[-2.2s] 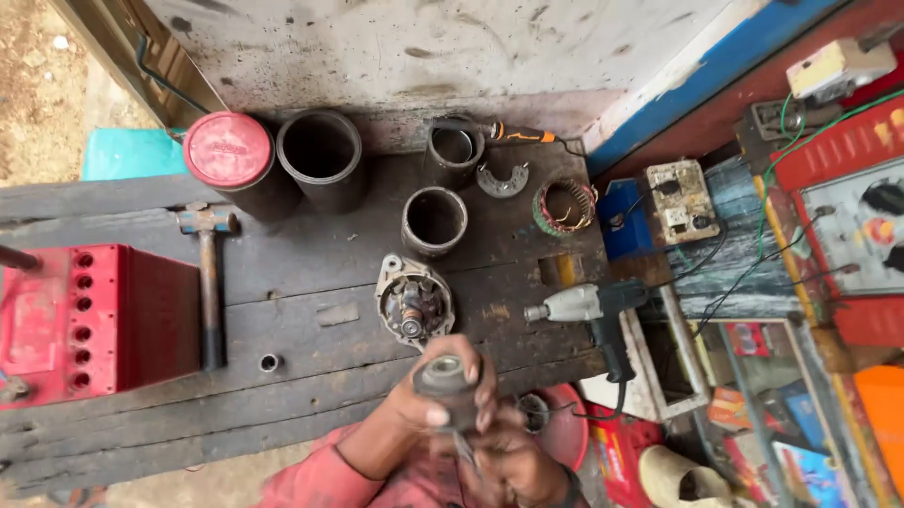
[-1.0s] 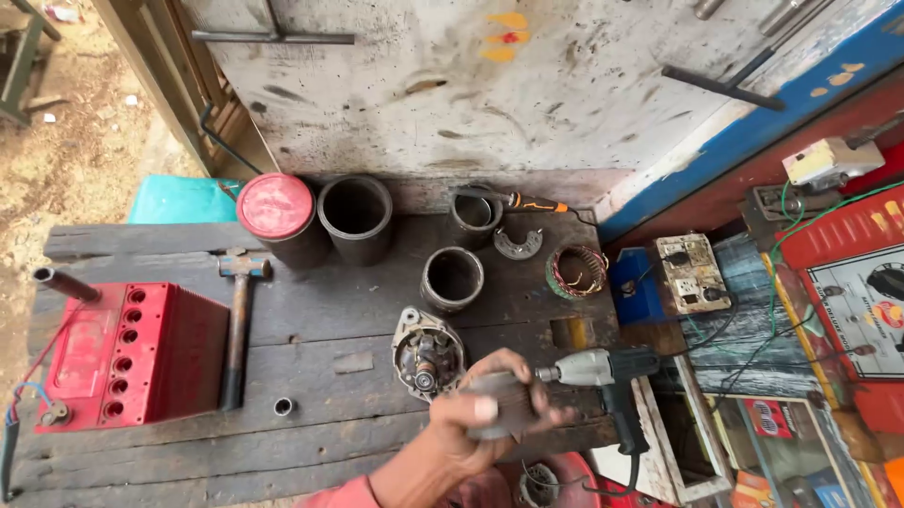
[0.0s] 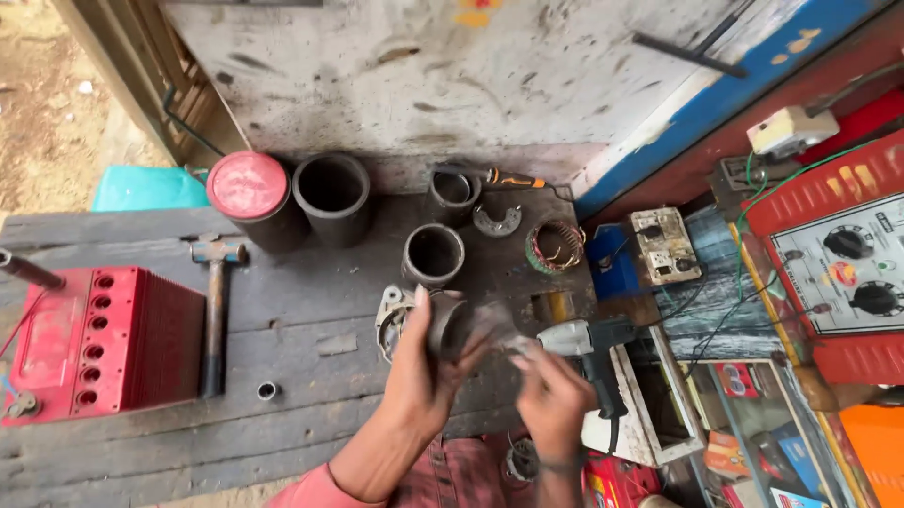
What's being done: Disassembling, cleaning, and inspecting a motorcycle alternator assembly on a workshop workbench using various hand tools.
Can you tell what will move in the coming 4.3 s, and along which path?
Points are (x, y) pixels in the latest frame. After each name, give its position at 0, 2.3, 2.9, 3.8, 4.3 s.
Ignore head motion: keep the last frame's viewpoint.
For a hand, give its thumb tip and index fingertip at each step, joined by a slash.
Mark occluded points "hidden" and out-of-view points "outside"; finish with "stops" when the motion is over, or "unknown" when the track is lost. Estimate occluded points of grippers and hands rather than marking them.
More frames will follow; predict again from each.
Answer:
grooved metal pulley: (452, 326) (508, 480) (469, 390) (460, 388) (470, 430)
white toothbrush: (520, 346) (565, 462) (527, 426) (487, 415) (553, 427)
left hand: (416, 292)/(458, 299) outside/(527, 393) (479, 414)/(481, 313) (474, 417)/(471, 313) (473, 446)/(467, 311)
right hand: (526, 372)/(527, 363) (580, 476)/(568, 458) (578, 485)/(556, 445) (543, 456)/(500, 408) (585, 458)/(580, 422)

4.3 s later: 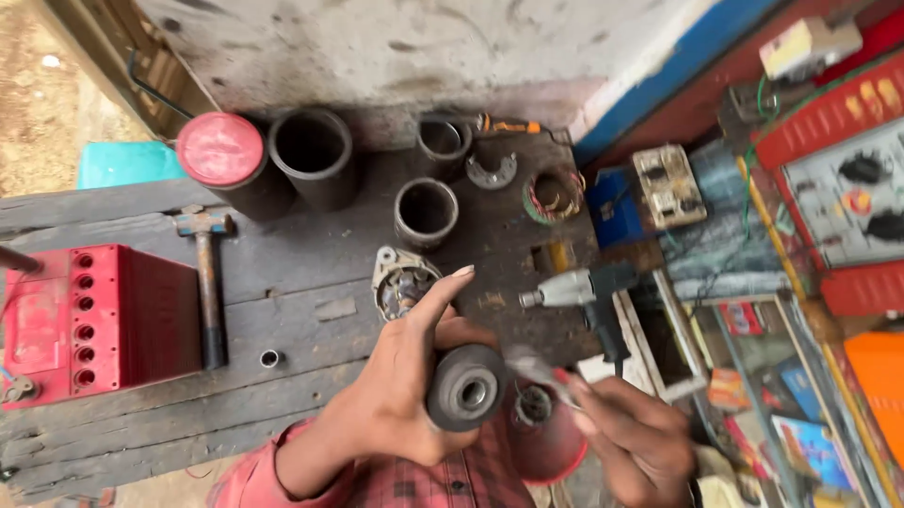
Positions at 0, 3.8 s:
grooved metal pulley: (466, 388) (440, 339)
white toothbrush: (554, 381) (496, 393)
left hand: (471, 404)/(457, 268) (470, 342)/(450, 309)
right hand: (586, 409)/(580, 375) (580, 432)/(582, 421)

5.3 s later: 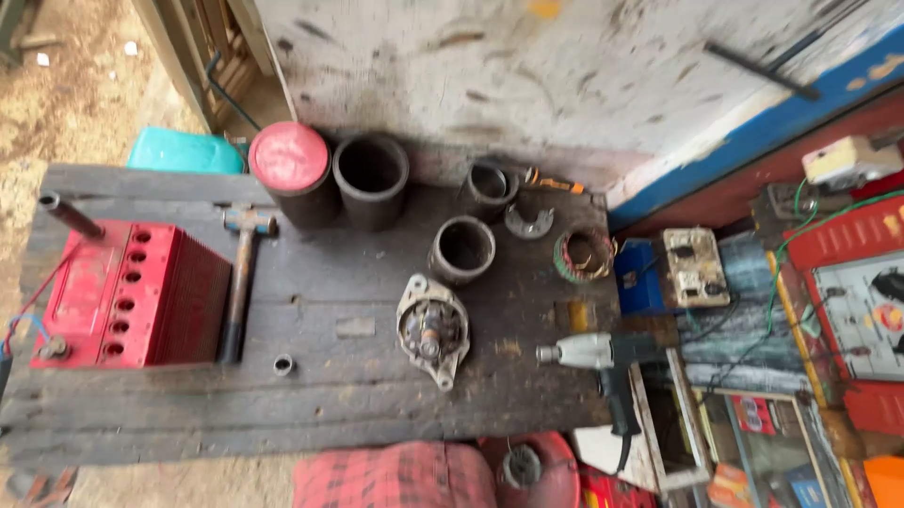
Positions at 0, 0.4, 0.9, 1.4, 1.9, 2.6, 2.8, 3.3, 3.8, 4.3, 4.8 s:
grooved metal pulley: hidden (403, 442) (343, 429) (394, 424) (452, 453) (560, 444) (576, 430) (549, 403) (546, 318) (540, 295) (538, 298)
white toothbrush: hidden (490, 473) (516, 360) (501, 361) (501, 361) (501, 361) (501, 361) (501, 361) (501, 361) (501, 361) (494, 367)

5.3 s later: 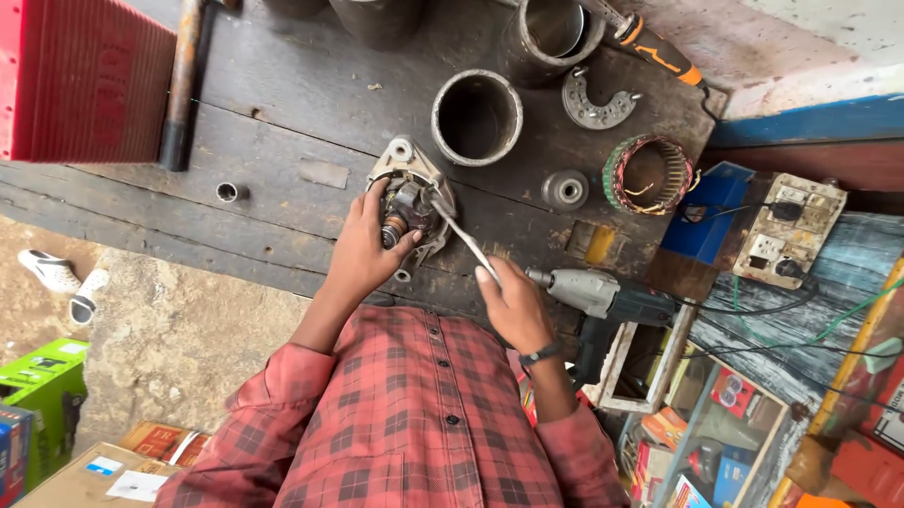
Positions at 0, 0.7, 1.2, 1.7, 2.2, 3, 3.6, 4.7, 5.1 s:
white toothbrush: (466, 240) (517, 262) (477, 262) (494, 248) (514, 231) stops
alternator housing with rotor and fan: (411, 206) (412, 203) (411, 209) (409, 207) (412, 208) (413, 210) (410, 218) (491, 219) (492, 123)
left hand: (418, 236)/(382, 177) (419, 238)/(384, 175) (410, 241)/(381, 187) (440, 213)/(387, 193) (450, 224)/(394, 206) (454, 209)/(401, 207) (437, 219)/(400, 229) (467, 178)/(476, 136) (466, 66)/(468, 45)
right hand: (483, 271)/(486, 259) (512, 289)/(520, 286) (479, 292)/(497, 267) (456, 202)/(443, 208) (457, 205)/(437, 208) (464, 200)/(438, 202) (457, 218)/(441, 219) (550, 224)/(560, 142) (551, 104)/(574, 36)

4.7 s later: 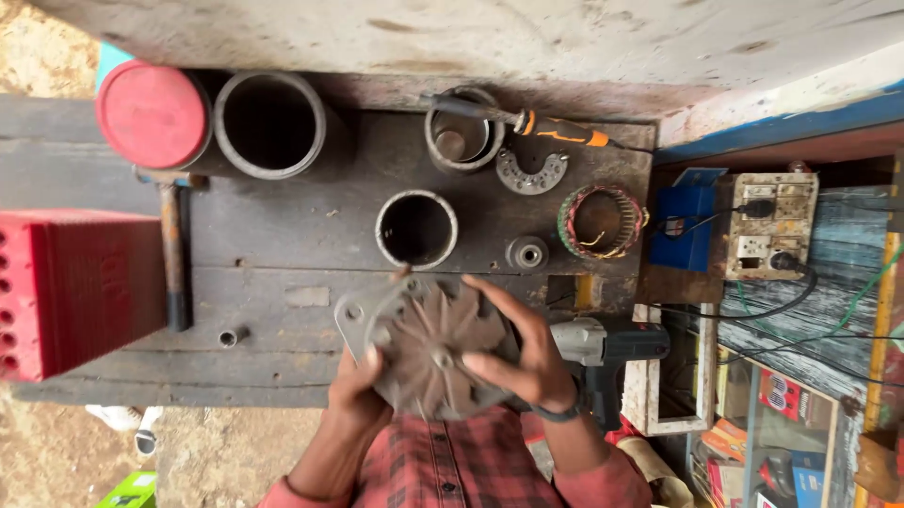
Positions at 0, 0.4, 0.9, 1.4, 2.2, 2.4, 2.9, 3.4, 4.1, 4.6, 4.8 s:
alternator housing with rotor and fan: (439, 346) (426, 239) (411, 229) (410, 233) (395, 258) (405, 248) (406, 264) (406, 268) (408, 260) (411, 267) (411, 267)
left hand: (380, 356)/(402, 285) (379, 230)/(387, 195) (365, 215)/(362, 175) (369, 223)/(392, 198) (430, 293)/(385, 197) (440, 286)/(389, 193) (446, 288)/(389, 191) (462, 281)/(371, 195) (439, 290)/(368, 171) (403, 311)/(315, 229) (518, 507)/(524, 394)
right hand: (474, 364)/(472, 278) (453, 251)/(462, 184) (464, 221)/(469, 195) (473, 221)/(473, 200) (466, 387)/(467, 363) (457, 418)/(458, 399) (469, 381)/(476, 354) (479, 373)/(486, 346) (485, 365)/(492, 336) (479, 367)/(485, 340) (480, 367)/(483, 340)

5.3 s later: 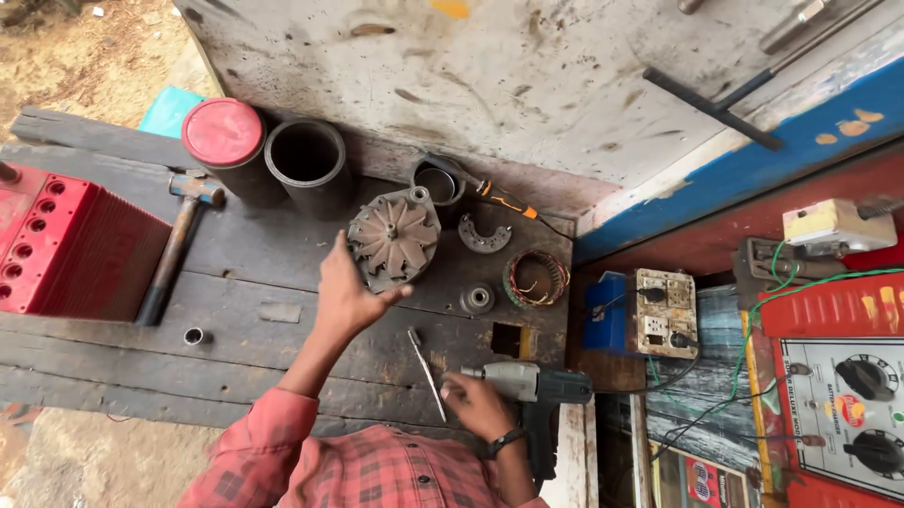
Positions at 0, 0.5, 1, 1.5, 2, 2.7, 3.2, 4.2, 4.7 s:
white toothbrush: (427, 373) (427, 373) (427, 373) (427, 373) (427, 373) (420, 371) (416, 378) (406, 355) (406, 355)
alternator housing with rotor and fan: (393, 240) (386, 242) (387, 242) (367, 234) stops
orange and black soldering iron: (484, 189) (479, 188) (465, 181) (458, 186) (433, 182) stops
left hand: (408, 293)/(335, 231) (382, 300)/(327, 229) (342, 275)/(329, 218) (344, 284)/(319, 219) (337, 288)/(311, 242) (347, 341)/(335, 310) (307, 435)/(301, 429) (261, 418)/(256, 416) (277, 417)/(282, 413)
right hand: (442, 393)/(445, 376) (506, 214)/(512, 183) (505, 204)/(493, 179) (491, 210)/(486, 187) (492, 228)/(497, 196) (433, 373)/(432, 364) (420, 405)/(434, 394) outside outside

